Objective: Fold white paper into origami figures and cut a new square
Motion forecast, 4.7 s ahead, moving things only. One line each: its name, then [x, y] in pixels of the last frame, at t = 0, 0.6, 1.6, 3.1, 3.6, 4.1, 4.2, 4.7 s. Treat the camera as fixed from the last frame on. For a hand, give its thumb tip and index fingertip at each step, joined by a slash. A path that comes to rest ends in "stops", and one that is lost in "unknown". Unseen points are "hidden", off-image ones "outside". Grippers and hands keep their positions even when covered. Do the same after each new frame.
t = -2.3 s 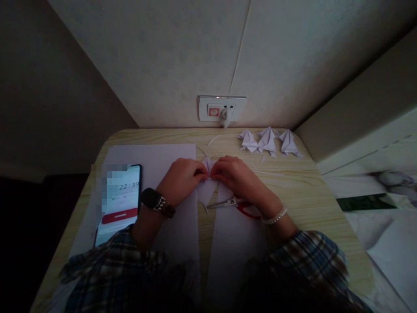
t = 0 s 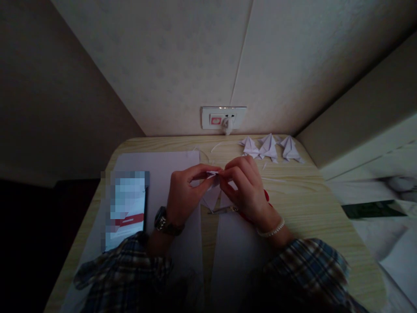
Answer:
white origami figure: [214, 174] [216, 167] [212, 164] [214, 165] [215, 169] stops
left hand: [217, 174]/[222, 172] [207, 164]/[206, 159] [219, 175]/[222, 171] [216, 176]/[214, 173] [219, 178]/[213, 178] stops
right hand: [220, 174]/[219, 182] [229, 176]/[219, 177] [218, 175]/[215, 177] [214, 173]/[222, 176] [212, 175]/[221, 181] [214, 173]/[220, 180] [214, 173]/[221, 181] [216, 176]/[220, 181]

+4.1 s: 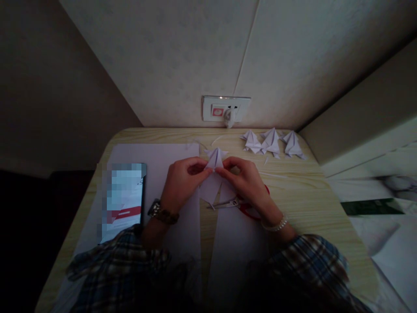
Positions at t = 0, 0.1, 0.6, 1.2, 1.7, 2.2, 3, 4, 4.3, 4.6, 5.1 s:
white origami figure: [216, 161] [215, 161] [215, 162] [216, 161] [219, 157] [219, 156] [222, 189] [222, 189] [219, 186] [232, 175] [239, 141]
left hand: [216, 171]/[212, 169] [216, 171]/[211, 170] [218, 172]/[210, 172] [216, 171]/[209, 162] [216, 172]/[210, 166] [216, 169]/[211, 167] [190, 170]/[195, 186] [188, 175]/[192, 191] [189, 176]/[192, 192] [202, 174]/[204, 180] [231, 150]/[226, 151]
right hand: [215, 167]/[221, 174] [214, 167]/[222, 175] [216, 170]/[221, 174] [218, 170]/[222, 176] [221, 166]/[228, 173] [220, 165]/[228, 173] [249, 183]/[244, 178] [238, 200]/[230, 191] [227, 185]/[222, 187] [232, 180]/[228, 181] [258, 158]/[252, 148]

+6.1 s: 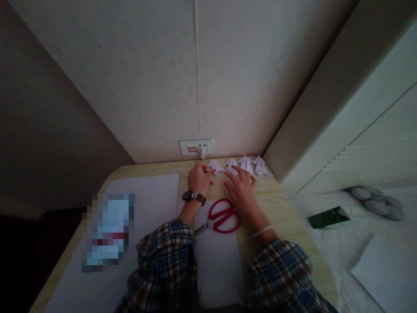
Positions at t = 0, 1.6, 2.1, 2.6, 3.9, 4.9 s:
red-handled scissors: [213, 223] [243, 195] [237, 194] [241, 198] stops
white paper strip: [218, 252] [218, 252] [210, 247] [206, 235] [201, 228] [199, 224]
right hand: [226, 183]/[223, 175] [250, 199]/[250, 195] [244, 196]/[247, 188] [210, 185]/[210, 187] [212, 185]/[214, 190] [213, 184]/[216, 189]

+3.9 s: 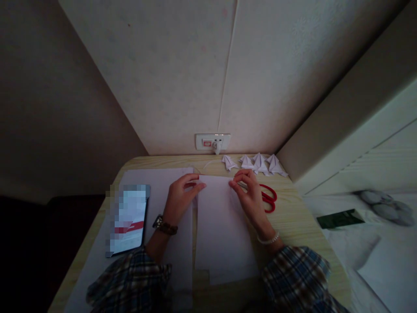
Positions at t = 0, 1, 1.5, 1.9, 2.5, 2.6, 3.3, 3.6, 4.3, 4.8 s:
white paper strip: [220, 222] [219, 218] [218, 216] [218, 217] [219, 219] [219, 219] [210, 219] [201, 230] [205, 226] [206, 215]
left hand: [205, 182]/[203, 177] [201, 177]/[207, 180] [210, 183]/[212, 185] [210, 183]/[209, 186] [209, 182]/[207, 185] [209, 182]/[207, 185] [202, 177]/[203, 184] [221, 194]/[211, 205] [218, 191]/[212, 199] [204, 180]/[193, 173]
right hand: [230, 180]/[233, 186] [232, 179]/[235, 185] [231, 181]/[230, 179] [226, 191]/[217, 177] [221, 197]/[206, 183] [221, 197]/[204, 183] [225, 197]/[204, 189] [222, 185]/[220, 186] [231, 177]/[223, 184] [226, 180]/[220, 171]

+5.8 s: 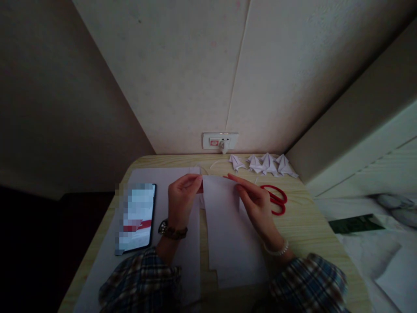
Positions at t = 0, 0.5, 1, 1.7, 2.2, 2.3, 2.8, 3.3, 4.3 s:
white paper strip: [227, 223] [223, 228] [223, 228] [223, 231] [224, 234] [224, 234] [224, 235] [224, 234] [222, 225]
left hand: [205, 176]/[203, 178] [203, 175]/[201, 178] [204, 174]/[201, 177] [212, 180]/[208, 182] [216, 182]/[212, 182] [216, 182]/[212, 183] [216, 182]/[211, 187] [214, 180]/[210, 186] [232, 198]/[230, 195]
right hand: [237, 187]/[228, 176] [223, 207]/[206, 192] [216, 207]/[202, 196] [221, 194]/[220, 199] [219, 197]/[219, 202] [219, 197]/[219, 202] [220, 197]/[220, 204] [219, 197]/[219, 204] [233, 183]/[235, 189]

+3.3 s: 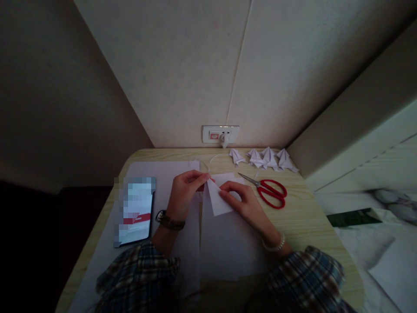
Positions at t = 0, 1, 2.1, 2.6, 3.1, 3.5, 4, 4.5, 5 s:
white paper strip: [223, 228] [221, 219] [220, 209] [219, 209] [219, 209] stops
left hand: [213, 174]/[210, 180] [232, 193]/[229, 190] [223, 183]/[221, 184] [224, 182]/[222, 183] [224, 183]/[221, 186] [222, 181]/[220, 187] [220, 180]/[216, 190] [219, 178]/[214, 191] [219, 179]/[213, 192]
right hand: [218, 191]/[218, 198] [233, 177]/[234, 184] [232, 179]/[228, 187] [231, 180]/[229, 188] [230, 181]/[230, 189] [230, 182]/[230, 190] stops

